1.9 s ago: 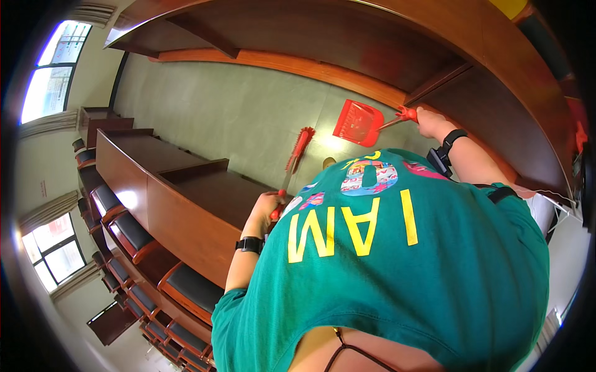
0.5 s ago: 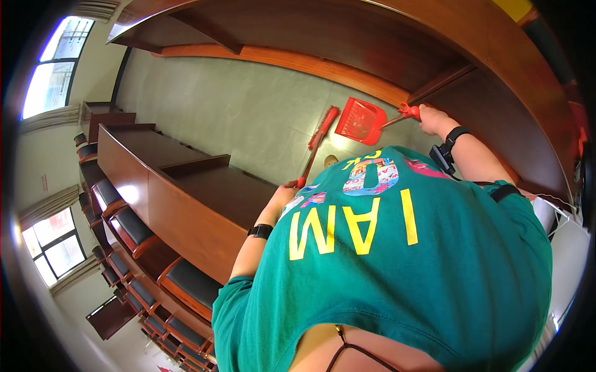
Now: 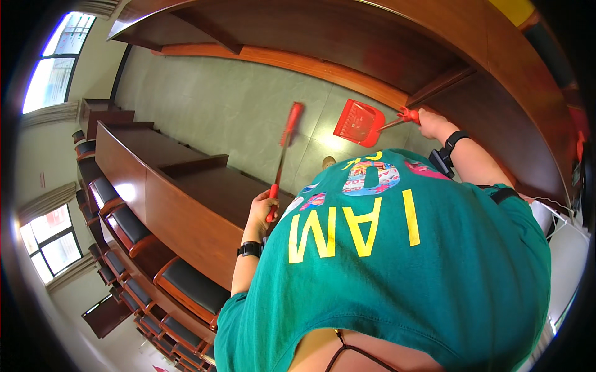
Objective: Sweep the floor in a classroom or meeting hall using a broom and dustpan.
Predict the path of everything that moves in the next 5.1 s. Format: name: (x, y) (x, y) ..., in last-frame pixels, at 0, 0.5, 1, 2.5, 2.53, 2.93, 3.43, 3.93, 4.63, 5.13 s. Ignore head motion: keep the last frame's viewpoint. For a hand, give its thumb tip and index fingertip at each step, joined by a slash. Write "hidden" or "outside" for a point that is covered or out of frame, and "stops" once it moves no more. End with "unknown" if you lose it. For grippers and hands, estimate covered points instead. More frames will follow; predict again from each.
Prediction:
red broom: (291, 127) (282, 144) (326, 131) (288, 146) (288, 146) (288, 144) (289, 146) (293, 144) (329, 148) (295, 143)
red long-handled dustpan: (361, 124) (361, 123) (361, 125) (350, 128) (350, 130) (355, 124) (364, 131) stops
left hand: (277, 201)/(275, 189) (296, 186)/(296, 185) (312, 194)/(308, 185) (292, 217)/(290, 212) (292, 217)/(290, 212) (290, 220)/(288, 218) (288, 221)/(288, 217) (301, 217)/(294, 214) (305, 225)/(301, 219) (297, 223)/(296, 211)
right hand: (423, 129)/(423, 116) (423, 128)/(423, 116) (425, 126)/(422, 115) (423, 132)/(422, 123) (423, 132)/(422, 124) (430, 133)/(430, 122) (440, 137)/(440, 127) (441, 128)/(437, 120) (440, 124)/(434, 113) (440, 125)/(434, 114)

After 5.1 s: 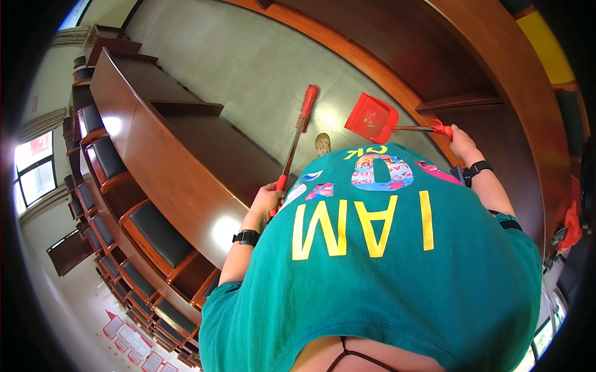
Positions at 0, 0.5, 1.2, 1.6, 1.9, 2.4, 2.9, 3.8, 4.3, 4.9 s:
red broom: (305, 112) (344, 109) (324, 121) (349, 101) (321, 99) (333, 116) (336, 96) (347, 108) (333, 119) (329, 121)
red long-handled dustpan: (373, 119) (372, 118) (370, 118) (371, 119) (369, 118) (370, 118) (369, 117) (376, 119) (372, 122) (391, 145)
left hand: (284, 195)/(286, 182) (294, 186)/(296, 180) (297, 190)/(295, 185) (288, 189)/(290, 179) (275, 190)/(276, 173) (297, 186)/(296, 180) (282, 191)/(286, 177) (305, 209)/(305, 194) (317, 203)/(315, 189) (333, 203)/(327, 190)
right hand: (454, 143)/(452, 130) (451, 144)/(451, 133) (451, 143)/(450, 131) (451, 143)/(450, 133) (450, 142)/(449, 132) (451, 141)/(450, 130) (450, 142)/(450, 131) (445, 138)/(445, 129) (447, 148)/(447, 142) (460, 144)/(456, 139)

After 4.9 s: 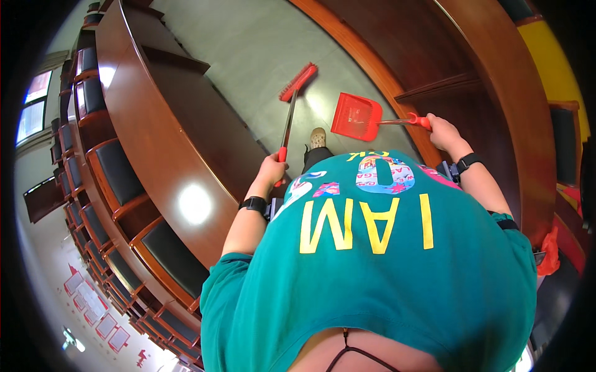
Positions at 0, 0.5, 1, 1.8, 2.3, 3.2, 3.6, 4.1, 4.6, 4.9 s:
red broom: (298, 85) (340, 102) (338, 113) (339, 115) (320, 105) (319, 110) (343, 117) (331, 129) (332, 110) (302, 102)
red long-handled dustpan: (359, 118) (372, 125) stops
left hand: (287, 167)/(284, 154) (314, 196)/(309, 182) (320, 187)/(314, 180) (327, 198)/(321, 189) (308, 205)/(301, 191) (314, 196)/(307, 187) (315, 203)/(312, 193) (318, 198)/(317, 192) (310, 190)/(308, 179) (302, 171)/(299, 169)

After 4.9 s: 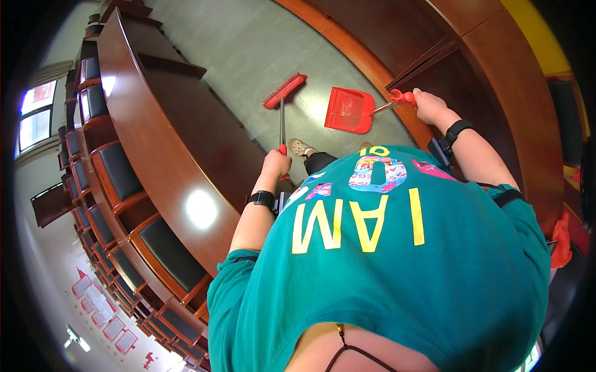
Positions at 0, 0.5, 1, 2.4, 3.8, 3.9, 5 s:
red broom: (284, 92) (322, 113) hidden (354, 110) (376, 114) (377, 112) (325, 119)
red long-handled dustpan: (351, 111) (355, 112) (363, 114) (399, 143) (403, 158) stops
left hand: (287, 160)/(285, 159) (309, 190)/(303, 184) unknown
right hand: (420, 107)/(419, 100) (420, 105)/(418, 100) (414, 103)/(410, 97) (442, 166)/(447, 158) (445, 194)/(453, 185) stops

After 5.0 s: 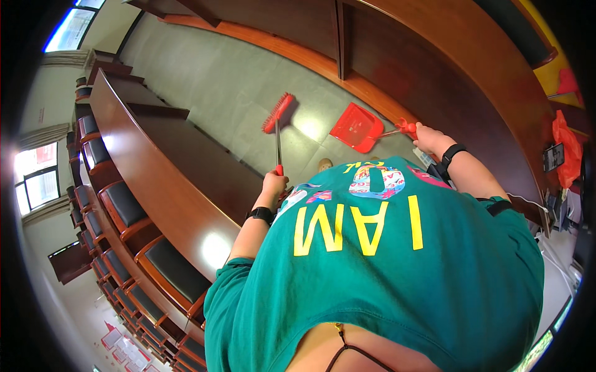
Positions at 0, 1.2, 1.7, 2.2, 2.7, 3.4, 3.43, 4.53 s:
red broom: (277, 114) (315, 134) (324, 117) (308, 140) (301, 140) (316, 125) (313, 125) (296, 142)
left hand: (286, 180)/(283, 176) (300, 195)/(297, 191) (289, 204)/(290, 192) (298, 204)/(292, 204) (284, 200)/(287, 199) (288, 179)/(290, 180) (287, 181)/(289, 181) (301, 198)/(299, 192)
right hand: (416, 144)/(420, 132) (416, 143)/(420, 130) (417, 145)/(421, 132) (418, 144)/(422, 132) (424, 139)/(425, 128) (431, 138)/(434, 129) (431, 139)/(435, 129) (429, 134)/(433, 119)

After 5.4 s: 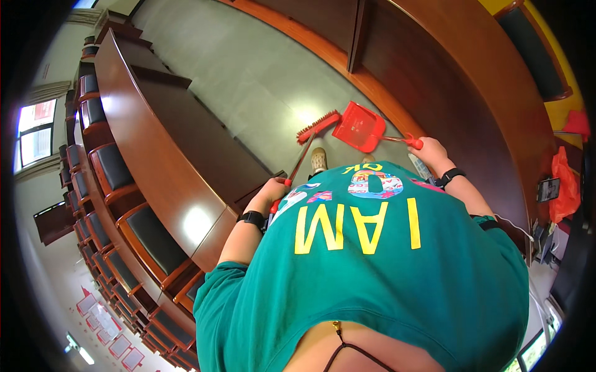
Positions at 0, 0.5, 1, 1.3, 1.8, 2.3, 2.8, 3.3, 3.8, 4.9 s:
red broom: (318, 128) (303, 142) (297, 148) (301, 154) (324, 162) (342, 165) (366, 156) (327, 164) (373, 149) (377, 172)
red long-handled dustpan: (360, 128) (366, 128) (358, 133) (367, 150) (391, 160) (395, 162) stops
left hand: (290, 189)/(290, 182) (295, 207)/(290, 203) (295, 212)/(294, 209) (305, 224)/(301, 218) (327, 235)/(323, 235) (341, 239)/(336, 235) (341, 248)/(332, 235) (331, 235)/(326, 225) (339, 244)/(331, 230) (355, 247)/(346, 239)
right hand: (411, 149)/(419, 149) (414, 140)/(418, 138) (419, 158)/(421, 155) (426, 158)/(428, 156) (438, 162)/(437, 159) (435, 161)/(435, 157) (435, 160)/(434, 154) stops

